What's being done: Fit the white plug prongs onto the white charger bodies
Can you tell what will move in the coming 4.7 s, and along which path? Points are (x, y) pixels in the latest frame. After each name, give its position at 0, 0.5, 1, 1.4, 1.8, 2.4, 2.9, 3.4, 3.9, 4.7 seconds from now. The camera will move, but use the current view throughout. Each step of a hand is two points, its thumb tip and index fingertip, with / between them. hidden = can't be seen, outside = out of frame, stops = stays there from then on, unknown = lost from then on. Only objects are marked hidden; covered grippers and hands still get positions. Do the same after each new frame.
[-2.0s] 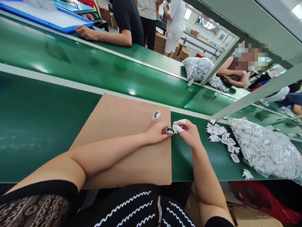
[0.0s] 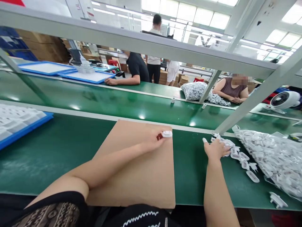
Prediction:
white charger body: (167, 134) (151, 114) (122, 110) stops
white plug prong cap: (168, 133) (152, 111) (121, 107) stops
white charger body: (158, 134) (158, 134) (162, 136) (167, 144) (166, 144) (165, 143) (166, 143) (163, 133) (141, 113) (135, 113)
white plug prong cap: hidden (204, 142) (184, 141) (176, 142) (167, 143) (166, 142) (168, 141) (164, 131) (141, 111) (133, 109)
white plug prong cap: hidden hidden hidden hidden hidden hidden hidden hidden (199, 141) (183, 143)
left hand: (167, 137)/(167, 132) (152, 116)/(149, 111) (164, 141)/(164, 136) (169, 148)/(169, 144) (169, 148)/(168, 146) (169, 149)/(167, 146) (170, 148)/(167, 148) (165, 135)/(164, 131) (143, 115)/(140, 112) (177, 124)/(176, 119)
right hand: (204, 138)/(212, 137) (204, 143)/(206, 140) (179, 142)/(181, 135) (174, 143)/(176, 136) (170, 144)/(166, 139) (172, 143)/(166, 139) (173, 147)/(166, 143) (192, 137)/(196, 132) (202, 142)/(199, 139) (184, 146)/(182, 138)

